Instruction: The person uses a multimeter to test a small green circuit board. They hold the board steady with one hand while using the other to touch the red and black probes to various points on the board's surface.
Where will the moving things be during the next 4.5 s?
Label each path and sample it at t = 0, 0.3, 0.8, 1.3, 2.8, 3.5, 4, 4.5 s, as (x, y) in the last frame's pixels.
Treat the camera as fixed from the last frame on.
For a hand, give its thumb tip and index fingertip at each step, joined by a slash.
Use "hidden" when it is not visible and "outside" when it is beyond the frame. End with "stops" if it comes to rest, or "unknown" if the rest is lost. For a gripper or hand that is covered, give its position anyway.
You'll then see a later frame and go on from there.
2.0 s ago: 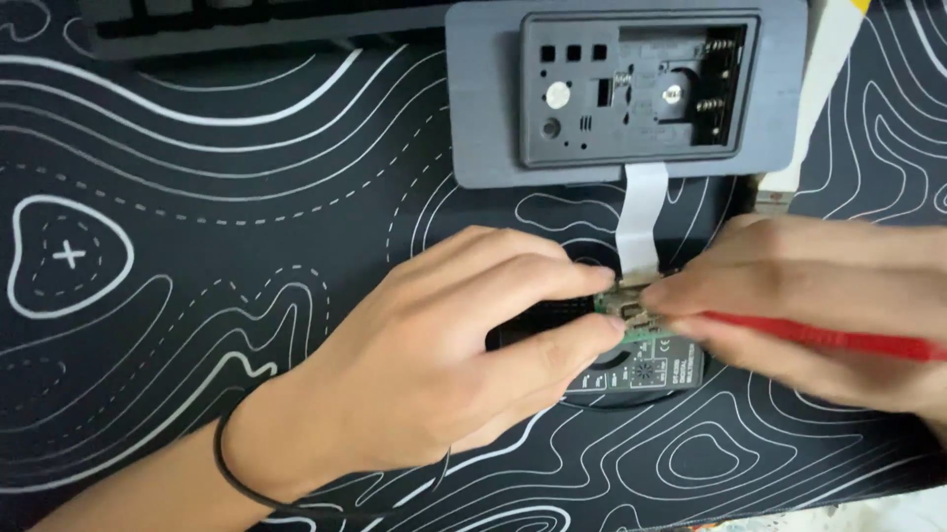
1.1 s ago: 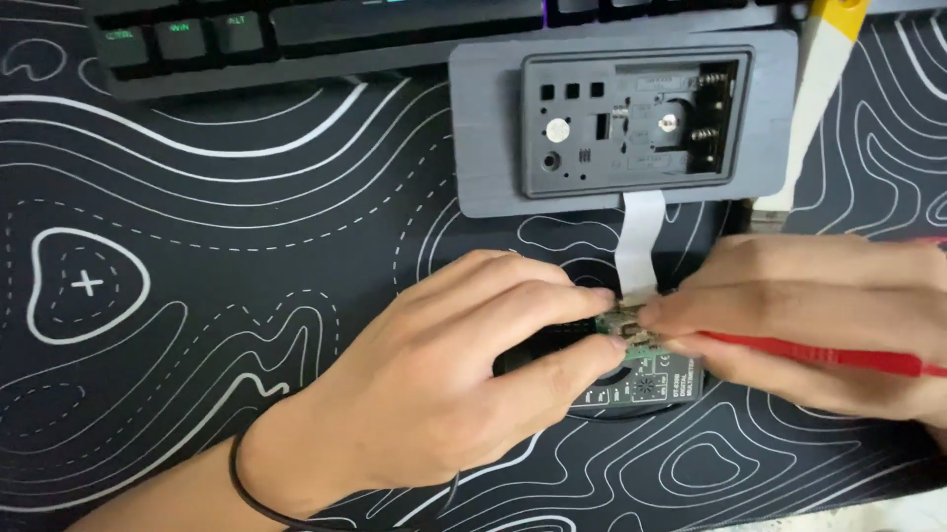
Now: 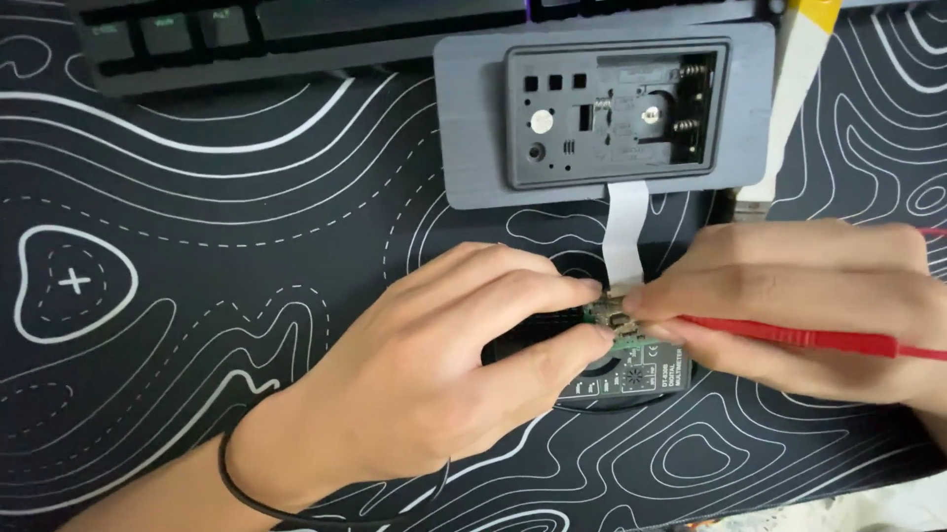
red multimeter probe: (777, 334) (780, 338) (777, 346) (834, 306) (801, 291) stops
small green circuit board: (621, 322) (624, 323) (622, 323) (637, 319) (644, 318) stops
left hand: (578, 350)/(594, 338) (577, 347)/(596, 336) (571, 346)/(592, 337) (576, 347)/(599, 331) (595, 349)/(609, 330) stops
right hand: (665, 338)/(627, 306) (669, 338)/(630, 306) (666, 341)/(632, 311) (756, 309)/(719, 303) (732, 300)/(705, 283) (732, 303)/(705, 288) (735, 297)/(710, 290) (730, 298)/(701, 286)

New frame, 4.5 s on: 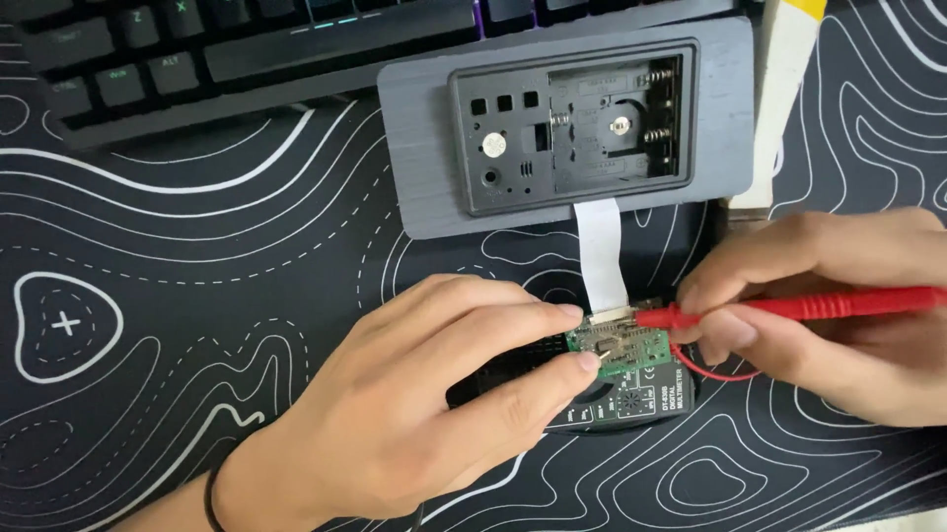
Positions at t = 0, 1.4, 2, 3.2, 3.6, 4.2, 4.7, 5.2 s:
red multimeter probe: (792, 307) (807, 303) (826, 326) (797, 389) (801, 389) (797, 368) (827, 284) (818, 282)
left hand: (567, 375)/(583, 355) (584, 382)/(593, 363) stops
right hand: (720, 315)/(691, 302) (731, 306)/(708, 303) (742, 317)/(718, 324) (723, 366)/(717, 392) (732, 367)/(767, 407) (730, 385)/(761, 421) (785, 304)/(761, 307) (716, 336)/(681, 323)

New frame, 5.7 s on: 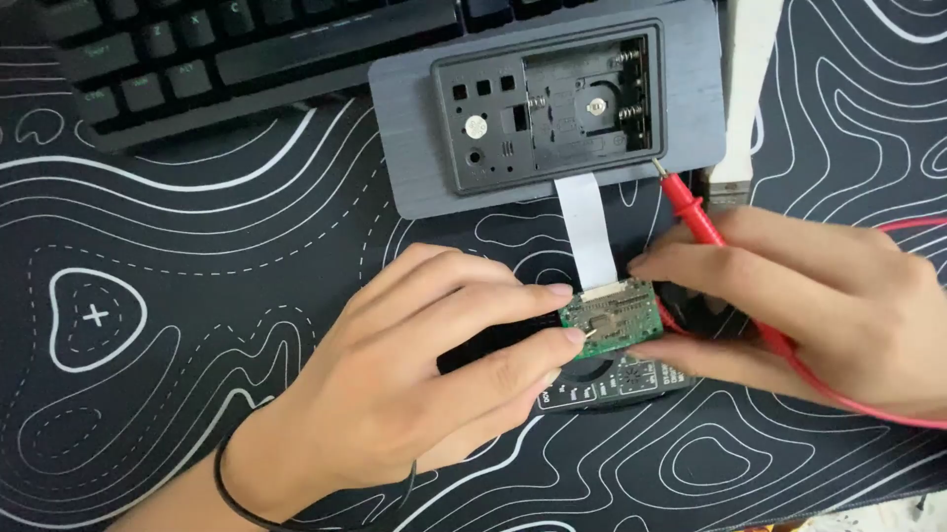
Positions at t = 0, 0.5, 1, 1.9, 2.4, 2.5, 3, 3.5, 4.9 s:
red multimeter probe: (725, 263) (709, 276) (803, 325) (788, 291) (791, 288) (780, 295) (790, 288) (797, 284) (799, 296)
right hand: (644, 358)/(643, 267) (620, 360)/(634, 282) (712, 269)/(762, 351) (698, 308)/(652, 290) (690, 306)/(650, 291) (683, 312)/(641, 295) (696, 305)/(657, 288) (707, 297)/(665, 278) (714, 314)/(661, 286)

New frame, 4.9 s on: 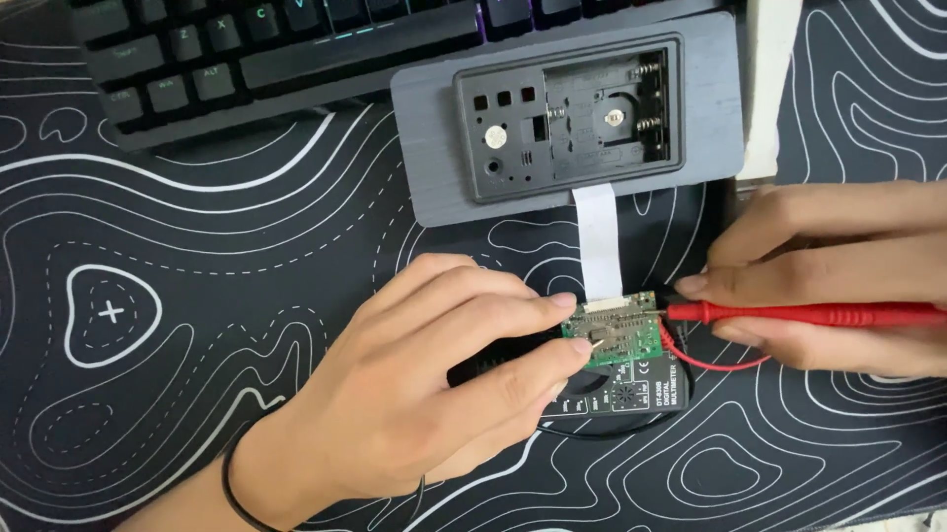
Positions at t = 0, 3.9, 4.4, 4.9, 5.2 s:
red multimeter probe: (811, 315) hidden hidden (767, 372) (757, 374)

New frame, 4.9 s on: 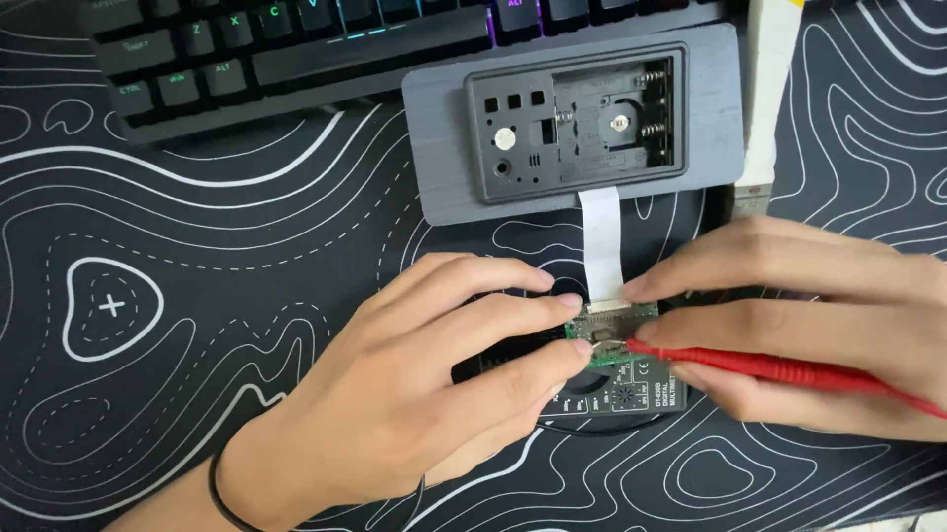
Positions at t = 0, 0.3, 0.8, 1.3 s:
right hand: (683, 380)/(633, 343) (677, 378)/(631, 344) (673, 381)/(629, 345) (686, 371)/(642, 325)

